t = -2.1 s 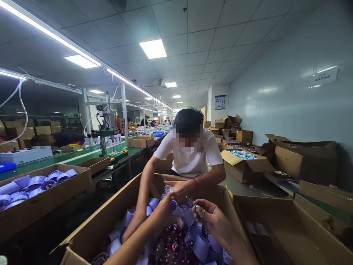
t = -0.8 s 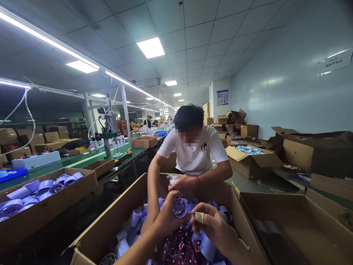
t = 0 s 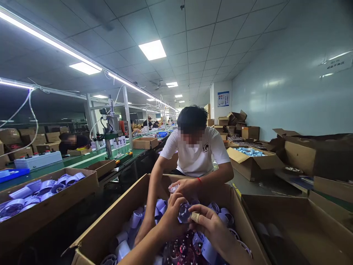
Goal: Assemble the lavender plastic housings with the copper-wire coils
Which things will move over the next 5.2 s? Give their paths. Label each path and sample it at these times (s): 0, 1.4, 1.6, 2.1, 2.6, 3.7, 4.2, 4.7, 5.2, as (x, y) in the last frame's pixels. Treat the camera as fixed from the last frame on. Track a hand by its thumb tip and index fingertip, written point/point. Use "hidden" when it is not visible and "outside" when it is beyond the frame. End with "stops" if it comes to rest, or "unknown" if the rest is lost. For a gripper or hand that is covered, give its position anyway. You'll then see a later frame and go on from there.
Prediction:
lavender plastic housing: (184, 213) (187, 219) (188, 222) (191, 226) (191, 223) (284, 234) stops
copper-wire coil: hidden hidden hidden hidden hidden hidden (198, 215) (203, 223) (208, 213)
left hand: (189, 221)/(188, 204) (188, 227)/(191, 217) (189, 228)/(193, 219) (190, 233)/(196, 229) (189, 231)/(194, 222) (185, 254)/(182, 244) (195, 231)/(197, 222) (194, 233)/(193, 243) (191, 229)/(193, 233)
right hand: (192, 216)/(190, 213) (190, 227)/(182, 204) (190, 226)/(181, 207) (193, 226)/(187, 217) (187, 228)/(183, 209) outside (197, 214)/(204, 214) (204, 223)/(201, 218) (208, 213)/(208, 210)

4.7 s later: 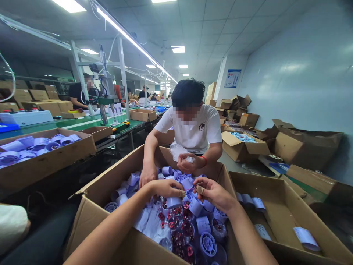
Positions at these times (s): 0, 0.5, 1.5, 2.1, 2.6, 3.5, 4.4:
lavender plastic housing: (173, 200) (173, 195) (175, 172) (178, 176) (177, 175) (181, 185) (187, 189)
copper-wire coil: (195, 189) (201, 182) (198, 196) (189, 195) (190, 190) (183, 187) hidden
left hand: (184, 195)/(183, 202) (182, 192)/(183, 195) (181, 184)/(180, 167) (173, 190)/(184, 172) (175, 189)/(183, 174) (180, 198)/(192, 182) (177, 199)/(189, 188)
right hand: (196, 189)/(193, 185) (202, 182)/(200, 179) (196, 200)/(192, 192) (186, 203)/(185, 195) (186, 195)/(186, 189) (186, 184)/(181, 185) (184, 190)/(180, 178)

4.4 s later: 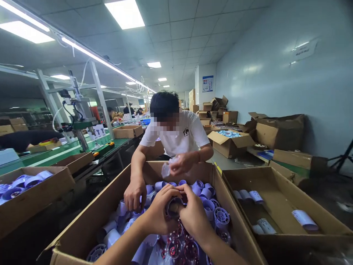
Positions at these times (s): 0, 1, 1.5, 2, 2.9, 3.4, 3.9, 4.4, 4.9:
lavender plastic housing: (174, 208) (172, 200) hidden hidden (271, 200) stops
lavender plastic housing: hidden hidden hidden hidden hidden hidden (124, 187) (173, 187) (167, 188)
copper-wire coil: hidden hidden hidden hidden (177, 188) (169, 196) (179, 183) (189, 179) (195, 185)
left hand: (172, 220)/(183, 203) (175, 207)/(179, 192) unknown
right hand: (178, 207)/(172, 194) (170, 201)/(172, 187) (233, 172)/(233, 170) (182, 228)/(181, 225) (173, 182)/(175, 183) (165, 196)/(167, 194) (182, 182)/(179, 180) (191, 180)/(187, 175) (196, 187)/(190, 181)

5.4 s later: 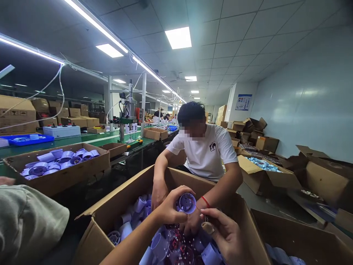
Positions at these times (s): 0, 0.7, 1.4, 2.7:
lavender plastic housing: (186, 203) (192, 211) (195, 220) (191, 219)
copper-wire coil: (206, 219) (194, 214) hidden hidden
left hand: (187, 218)/(194, 197) (193, 226)/(203, 208) (190, 234)/(206, 219) (194, 230)/(200, 215)
right hand: (205, 224)/(200, 214) (199, 214)/(193, 211) (197, 217)/(200, 209) (199, 222)/(191, 202)

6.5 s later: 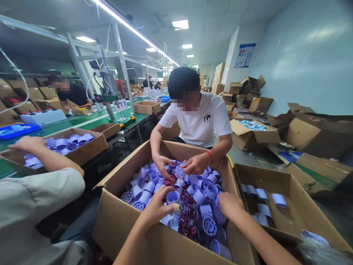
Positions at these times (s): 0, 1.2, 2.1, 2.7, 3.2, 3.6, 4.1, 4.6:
lavender plastic housing: (173, 199) (187, 202) (187, 200) (189, 208) (191, 210) (193, 212) (197, 219) (195, 222)
copper-wire coil: hidden (194, 199) (225, 203) (214, 220) (208, 216) (208, 216) (199, 221) hidden
left hand: (179, 204)/(177, 190) (196, 208)/(197, 197) (194, 208)/(190, 189) (200, 216)/(193, 199) (199, 218)/(196, 200) (198, 221)/(198, 202) (202, 232)/(203, 210) (198, 238)/(201, 213)
right hand: (217, 200)/(217, 202) (193, 201)/(190, 196) (223, 206)/(220, 203) (212, 225)/(209, 223) (205, 219)/(204, 218) (205, 219)/(203, 216) (206, 217)/(196, 217) (203, 216)/(194, 220)

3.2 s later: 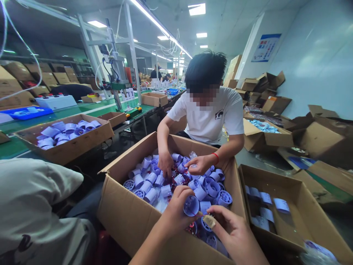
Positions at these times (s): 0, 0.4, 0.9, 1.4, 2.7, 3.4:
lavender plastic housing: (191, 205) (193, 208) (196, 215) (194, 218) (192, 216) (190, 212)
copper-wire coil: (208, 214) (208, 214) (198, 218) hidden hidden hidden
left hand: (198, 214)/(196, 196) (197, 216)/(199, 198) (200, 228)/(203, 207) (195, 233)/(201, 209) (194, 227)/(199, 212) (190, 223)/(197, 210)
right hand: (205, 217)/(203, 215) (205, 217)/(203, 213) (206, 214)/(196, 213) (203, 213)/(193, 216) (192, 213)/(199, 209) (187, 211)/(187, 194)

